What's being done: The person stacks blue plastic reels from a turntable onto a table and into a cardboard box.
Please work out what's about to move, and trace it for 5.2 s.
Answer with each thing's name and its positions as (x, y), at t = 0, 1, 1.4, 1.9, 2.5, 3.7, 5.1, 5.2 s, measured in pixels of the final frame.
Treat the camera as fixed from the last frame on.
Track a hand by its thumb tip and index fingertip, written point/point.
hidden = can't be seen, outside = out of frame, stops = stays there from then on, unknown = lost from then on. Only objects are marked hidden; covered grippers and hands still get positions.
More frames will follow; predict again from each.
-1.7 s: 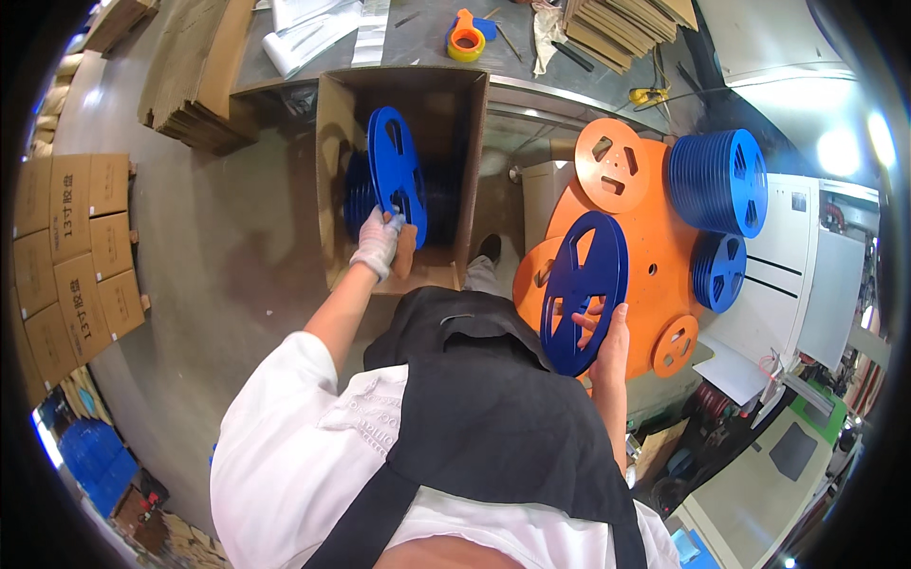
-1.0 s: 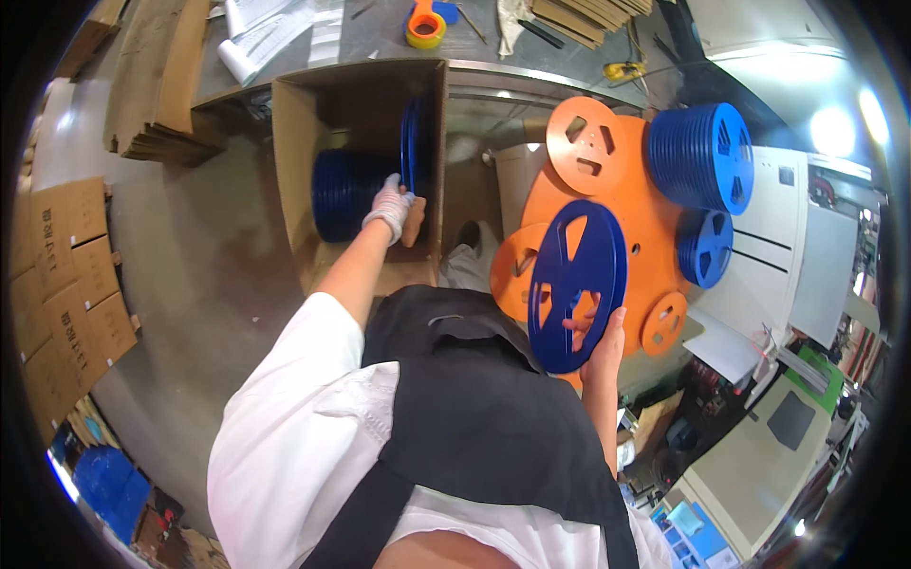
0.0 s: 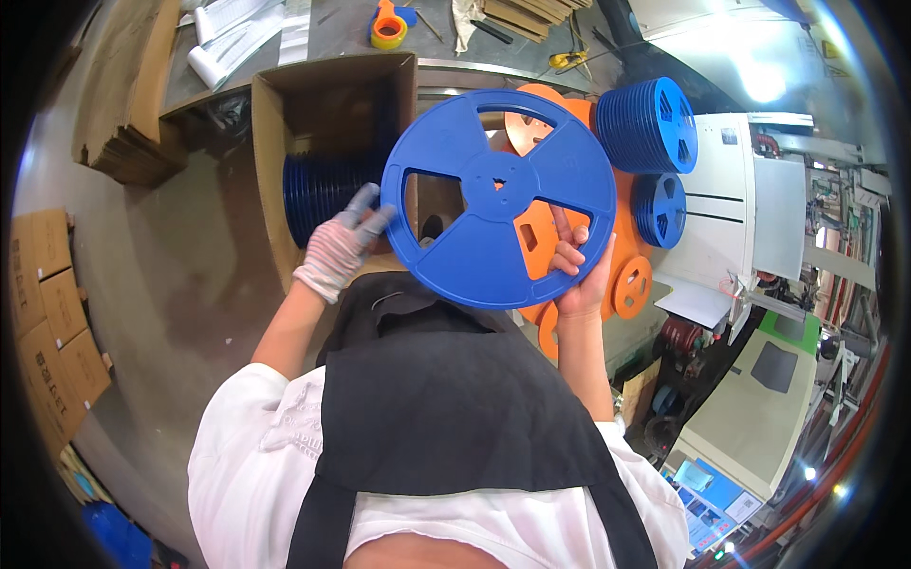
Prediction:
blue plastic reel: (498, 191) (425, 167) (360, 165) (352, 144) hidden hidden hidden hidden
stack of blue plastic reels: (653, 127) (653, 127) (653, 127) (653, 127) (653, 127) (653, 139) (466, 210) (465, 212)
blue plastic reel: (675, 125) (675, 125) (675, 125) (675, 125) (675, 125) (664, 139) (450, 209) (448, 211)
brown cloth: (369, 245) (352, 292) (321, 283) (366, 210) (378, 230) (385, 321) (315, 261) (312, 262)
left hand: (365, 236)/(387, 206) (353, 248)/(364, 234) (318, 236)/(321, 230) (354, 178)/(350, 178) (377, 206)/(362, 191) (382, 303)/(370, 301) (312, 260)/(294, 232) (307, 255)/(289, 228)
right hand: (614, 230)/(585, 238) (585, 239)/(554, 230) (568, 276)/(542, 271) (578, 263)/(555, 263) (590, 243)/(575, 244) (609, 142)/(611, 139) (609, 253)/(572, 256) (608, 256)/(569, 259)

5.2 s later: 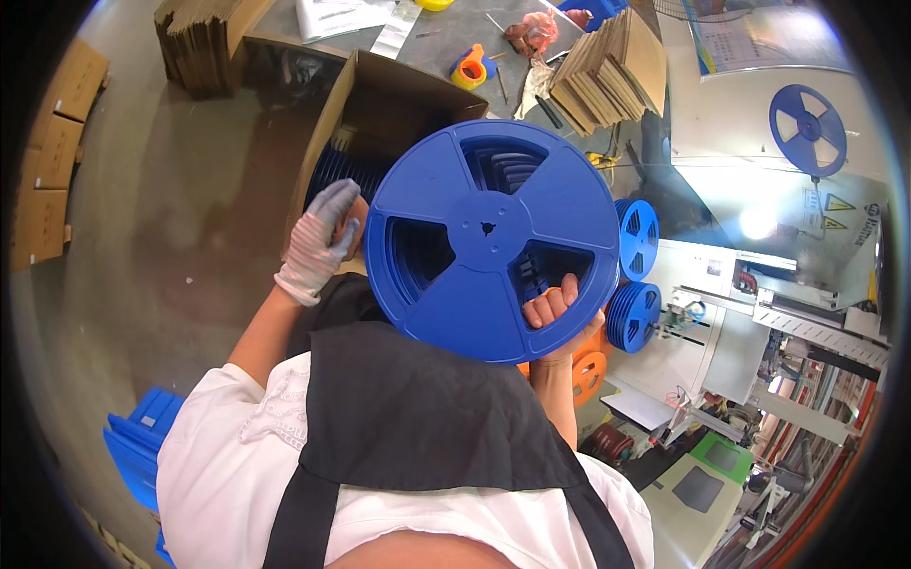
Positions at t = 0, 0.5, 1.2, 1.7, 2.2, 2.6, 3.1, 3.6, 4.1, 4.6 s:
stack of blue plastic reels: (494, 242) (497, 245) (514, 257) (522, 259) (544, 268) (546, 286) (547, 296) (553, 312) (553, 314) (553, 291)
blue plastic reel: (490, 232) (484, 239) (507, 247) (528, 244) (525, 239) (459, 176) (404, 158) (413, 150) (413, 171) hidden
pair of blue plastic reels: hidden hidden hidden hidden hidden (542, 273) (549, 278) (557, 294) (558, 295) (559, 275)
brown cloth: (354, 223) (448, 193) (490, 224) (454, 253) (414, 285) (360, 275) (362, 245) (390, 210) (386, 225) (429, 260)
left hand: (352, 215)/(351, 184) (460, 200)/(461, 193) (484, 220)/(485, 215) (406, 284)/(446, 260) (414, 274)/(427, 258) (359, 232)/(369, 230) (365, 207)/(367, 205) (396, 179)/(389, 179) (390, 199)/(387, 186) (423, 254)/(447, 230)
right hand: (604, 309)/(573, 303) (605, 321)/(569, 313) (610, 326)/(575, 320) (622, 309)/(593, 309) (630, 290)/(605, 275) (611, 320)/(591, 310) (608, 326)/(592, 317) (610, 342)/(594, 333) (609, 348)/(593, 338) (633, 336)/(613, 325)

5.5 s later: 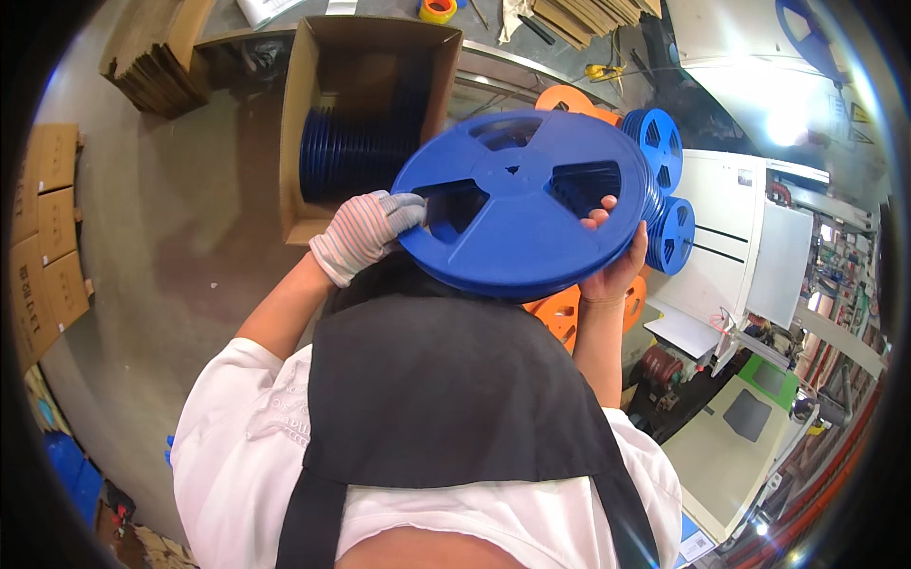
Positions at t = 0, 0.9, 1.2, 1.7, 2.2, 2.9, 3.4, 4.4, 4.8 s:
stack of blue plastic reels: (530, 203) (554, 213) (572, 221) (588, 240) (588, 229) (558, 191) (545, 197) (556, 207) (557, 212)
pair of blue plastic reels: (514, 178) (411, 115) (369, 100) (386, 98) (394, 135) hidden hidden hidden hidden
blue plastic reel: hidden (542, 197) (562, 204) (580, 226) (580, 214) (556, 182) (539, 180) (445, 107) (445, 114)
brown cloth: hidden (342, 244) (356, 195) (381, 165) (374, 191) hidden hidden (354, 234) (364, 235)
left hand: (403, 229)/(420, 217) (341, 200)/(350, 181) (354, 155)/(357, 145) (380, 128)/(376, 127) (377, 166)/(376, 150) (437, 224)/(470, 204) (417, 226)/(438, 207) (358, 189)/(368, 176) (370, 191)/(374, 176)
right hand: (640, 222)/(608, 206) (616, 239)/(599, 218) (628, 252)/(613, 232) (636, 278)/(625, 259) (637, 271)/(625, 249) (665, 257)/(641, 240) (659, 249)/(633, 230) (634, 233)/(612, 219) (632, 238)/(613, 224)

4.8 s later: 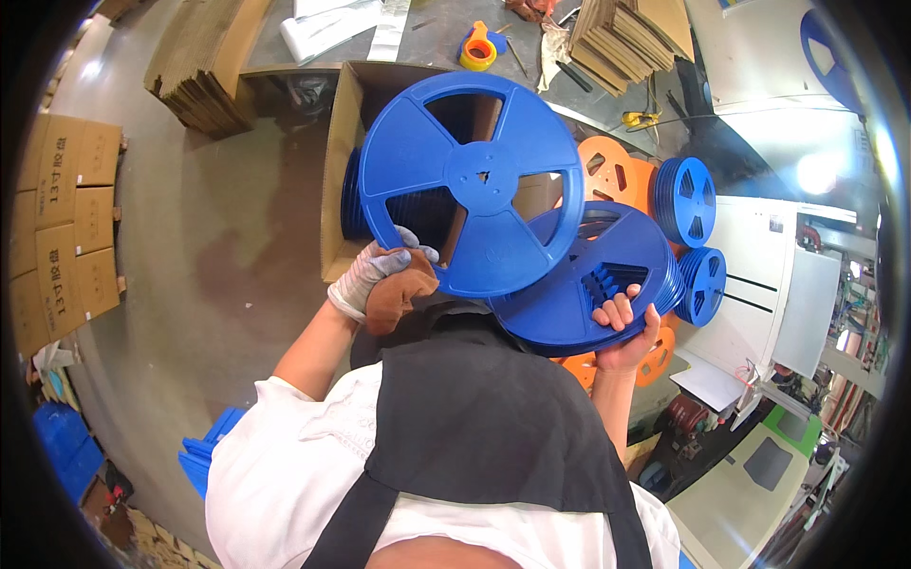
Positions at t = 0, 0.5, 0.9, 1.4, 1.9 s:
stack of blue plastic reels: (584, 277) (597, 281) (604, 284) (627, 255) (568, 259)
blue plastic reel: (480, 181) (399, 145) (419, 149) hidden hidden
brown cloth: (399, 293) (406, 221) (420, 218) (412, 206) (507, 190)
left hand: (406, 253)/(410, 237) (403, 192)/(397, 184) (419, 191)/(413, 181) (391, 180)/(400, 171) (531, 221)/(544, 180)
right hand: (654, 305)/(636, 291) (659, 316)/(644, 302) (662, 318)/(647, 304) (708, 336)/(686, 336) (687, 352)/(650, 358)

